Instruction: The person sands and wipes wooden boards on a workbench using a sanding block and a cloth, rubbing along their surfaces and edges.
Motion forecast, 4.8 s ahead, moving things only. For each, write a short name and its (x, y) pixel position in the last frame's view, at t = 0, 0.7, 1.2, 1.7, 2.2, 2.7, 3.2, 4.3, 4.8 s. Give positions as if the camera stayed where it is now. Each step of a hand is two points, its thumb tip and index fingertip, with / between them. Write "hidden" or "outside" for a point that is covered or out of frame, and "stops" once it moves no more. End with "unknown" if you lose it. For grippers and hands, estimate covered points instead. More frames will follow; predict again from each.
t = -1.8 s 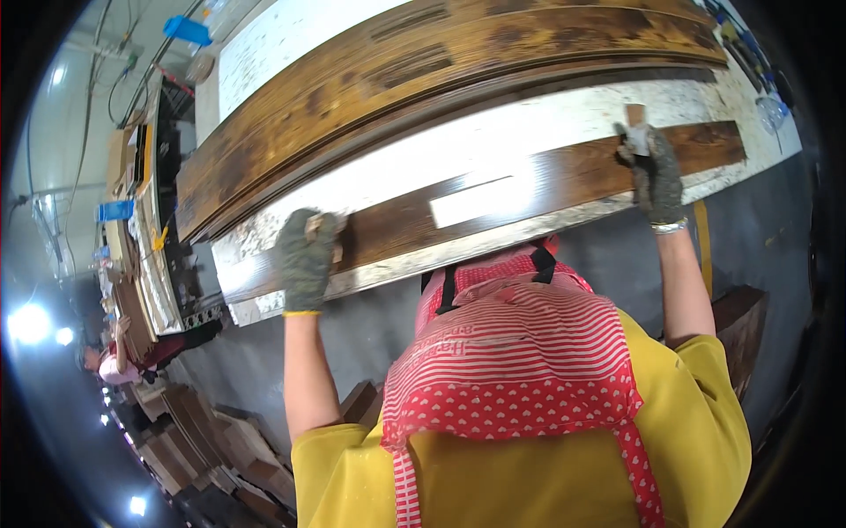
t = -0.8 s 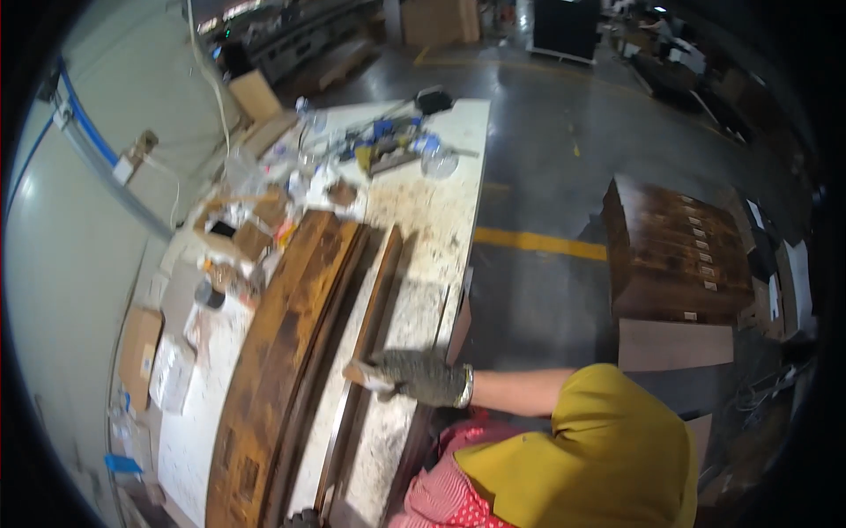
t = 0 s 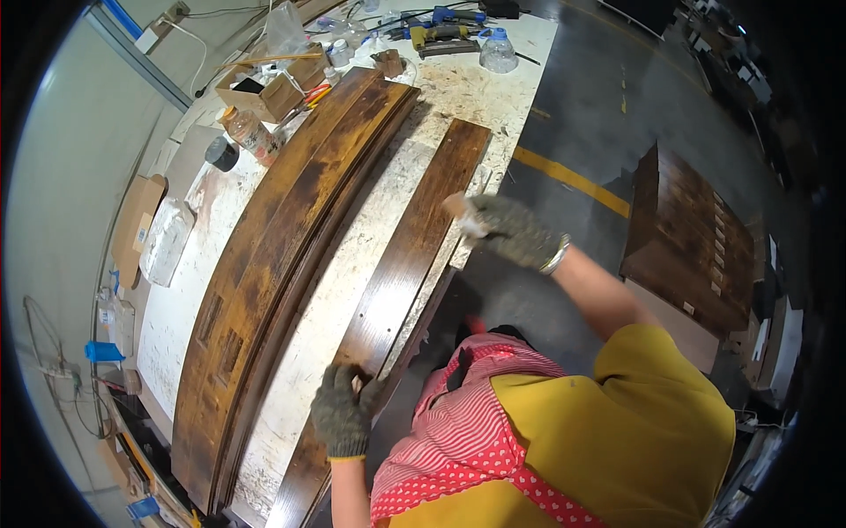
narrow wooden board with rectangular cutout: (381, 310) (414, 283) (414, 278) (415, 279) (409, 285) (390, 321) (383, 334) (375, 353) (365, 361)
sanding block: (463, 214) (485, 127) (489, 138) (521, 142) (511, 148) (470, 239) (448, 292) (474, 229) (432, 311)
stained cloth: (357, 384) (364, 408) (361, 410) (358, 409) (357, 406) (342, 411) (312, 471) (315, 466) (320, 454)
left hand: (379, 386)/(353, 373) (380, 403)/(348, 373) (381, 407)/(346, 372) (375, 406)/(340, 370) (377, 402)/(342, 366) (361, 411)/(323, 385) (322, 473)/(299, 455) (321, 468)/(301, 453) (323, 462)/(303, 448)
right hand: (482, 222)/(464, 211) (493, 132)/(480, 121) (502, 139)/(486, 128) (523, 153)/(520, 133) (510, 167)/(508, 141) (469, 259)/(460, 236) (452, 307)/(444, 280) (477, 239)/(475, 214) (425, 328)/(423, 303)

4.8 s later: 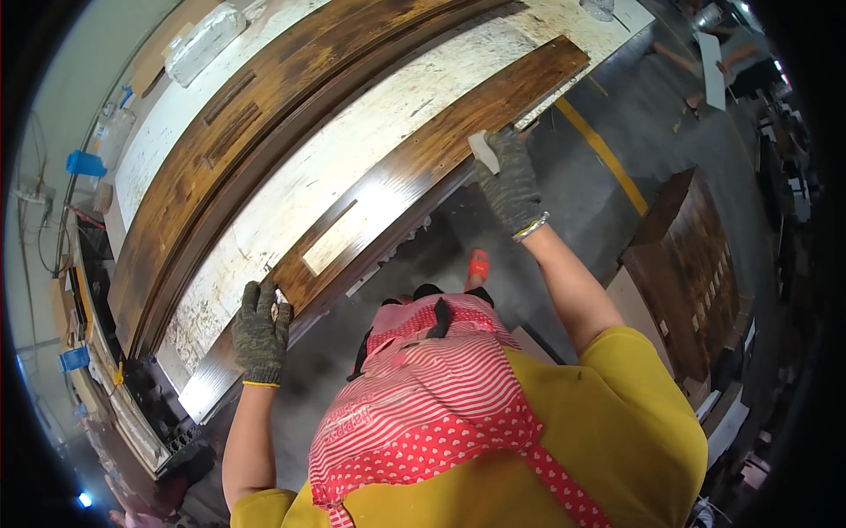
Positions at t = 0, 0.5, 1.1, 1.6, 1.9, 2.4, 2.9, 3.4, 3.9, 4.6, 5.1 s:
narrow wooden board with rectangular cutout: (370, 209) (496, 118) stops
sanding block: (484, 150) (533, 157) (619, 104) (584, 42) outside outside outside outside outside outside outside
stained cloth: (279, 304) (255, 274) (441, 87) (432, 94) stops
left hand: (281, 309)/(265, 285) (234, 246)/(237, 234) (462, 72)/(446, 53) outside outside outside outside outside outside outside outside
right hand: (470, 164)/(476, 140) (551, 161)/(531, 151) (633, 108)/(619, 99) (599, 45)/(584, 40) (572, 2)/(564, 4) outside outside outside outside outside outside

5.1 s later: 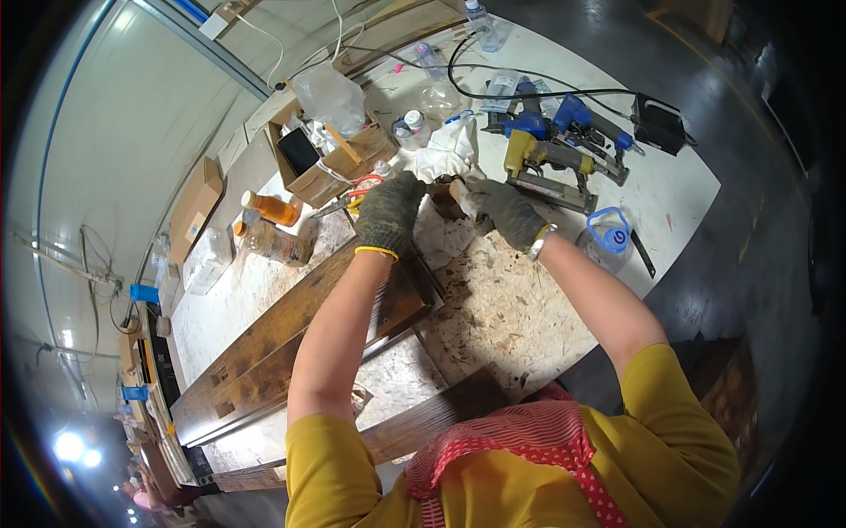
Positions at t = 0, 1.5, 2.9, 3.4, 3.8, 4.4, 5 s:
narrow wooden board with rectangular cutout: (403, 429) (403, 429) (403, 429) (351, 427) (337, 434) (324, 443) (291, 464)
sanding block: (461, 197) (488, 218) (462, 428) (365, 472) (393, 457) (326, 478) (305, 483)
stained cloth: (360, 399) (360, 399) (273, 425) (250, 445) (252, 446) (252, 445) (231, 460)
left hand: (419, 189)/(413, 188) (426, 187)/(419, 176) (263, 425)/(261, 413) (247, 451)/(243, 445) (247, 449)/(242, 442) (248, 450)/(244, 443) (223, 461)/(221, 456)
right hand: (468, 203)/(457, 190) (495, 230)/(489, 220) (461, 439)/(471, 420) (373, 476)/(373, 459) (397, 464)/(395, 454) (335, 483)/(328, 471) (309, 491)/(306, 479)

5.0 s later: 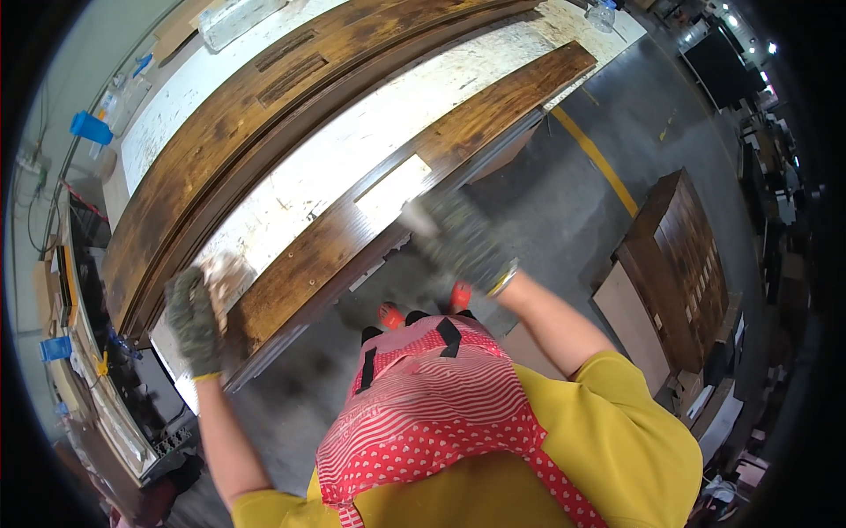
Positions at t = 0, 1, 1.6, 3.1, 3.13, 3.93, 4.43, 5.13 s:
narrow wooden board with rectangular cutout: (370, 214) (357, 212) (329, 249) (333, 254) (335, 252) (338, 243) (321, 262) (389, 198)
sanding block: (418, 218) (313, 308) (295, 323) hidden hidden (189, 351) (291, 240) (318, 213)
stained cloth: (225, 280) (206, 351) (193, 358) (212, 426) (214, 425) (211, 420) (224, 398) (259, 340)
left hand: (207, 287)/(204, 273) (222, 360)/(201, 342) (204, 360)/(196, 344) (247, 403)/(245, 387) (248, 401)/(248, 387) (251, 405)/(247, 389) (232, 396)/(226, 386) (253, 332)/(246, 323)
right hand: (425, 235)/(423, 202) (335, 310)/(325, 282) (296, 339)/(296, 312) (197, 401)/(193, 401) (200, 400)/(196, 400) (193, 357)/(193, 349) (289, 258)/(294, 248) (336, 220)/(335, 210)

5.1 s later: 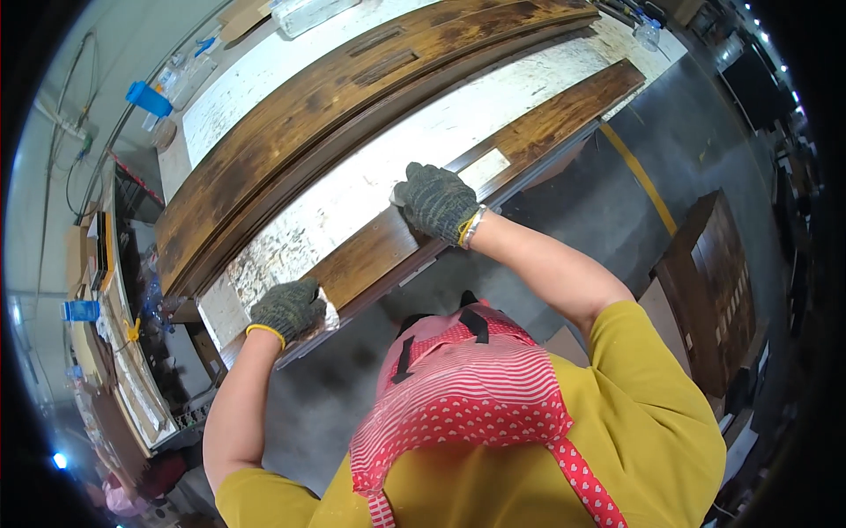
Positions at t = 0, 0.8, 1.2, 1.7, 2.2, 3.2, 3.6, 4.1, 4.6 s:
narrow wooden board with rectangular cutout: (456, 191) (464, 183) (511, 140) (531, 134) (535, 136) (569, 108) (596, 90) (581, 97) (569, 110)
sanding block: (398, 195) (506, 122) (515, 114) (544, 96) (607, 56) (622, 46) (605, 38) (596, 50) (591, 53)
stained cloth: (325, 314) (345, 288) (522, 170) (513, 174) (508, 179) (574, 79) (605, 75) (628, 88) (623, 85)
left hand: (319, 306)/(310, 299) (349, 286)/(339, 275) (523, 164)/(509, 159) (511, 167)/(500, 165) (507, 169)/(494, 169) (572, 63)/(561, 56) (631, 88)/(629, 73) (631, 102)/(631, 89) (626, 90)/(625, 81)
right hand: (415, 203)/(413, 194) (512, 130)/(514, 125) (528, 119)/(524, 110) (552, 98)/(551, 98) (610, 60)/(610, 63) (630, 48)/(622, 45) (614, 42)/(602, 40) (603, 51)/(594, 52) (599, 56)/(591, 52)

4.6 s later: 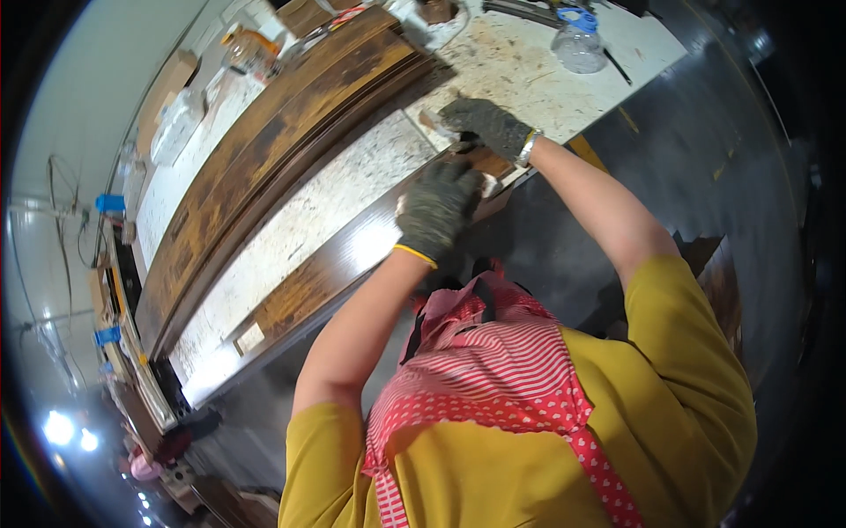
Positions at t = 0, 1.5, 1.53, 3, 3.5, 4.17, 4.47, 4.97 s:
narrow wooden board with rectangular cutout: (344, 261) (302, 289) (298, 295) (295, 298) (293, 306) (279, 319) (280, 317) (291, 314)
sanding block: (438, 125) (444, 132) (443, 132) (377, 175) (351, 188) (311, 211) (310, 217) (317, 211)
stained cloth: (469, 189) (351, 260) (345, 264) (287, 358) (253, 375) (235, 390) (231, 404) (220, 403)
left hand: (474, 197)/(478, 177) (353, 271)/(340, 263) (347, 273)/(335, 268) (296, 311)/(289, 314) (258, 337)/(253, 341) (237, 364)/(230, 360) (229, 368)/(227, 366) (217, 377)/(216, 375)
right hand: (452, 128)/(441, 120) (452, 133)/(445, 122) (452, 133)/(445, 122) (383, 186)/(379, 167) (357, 196)/(359, 180) (319, 221)/(320, 205) (315, 230)/(317, 209) (315, 224)/(324, 202)

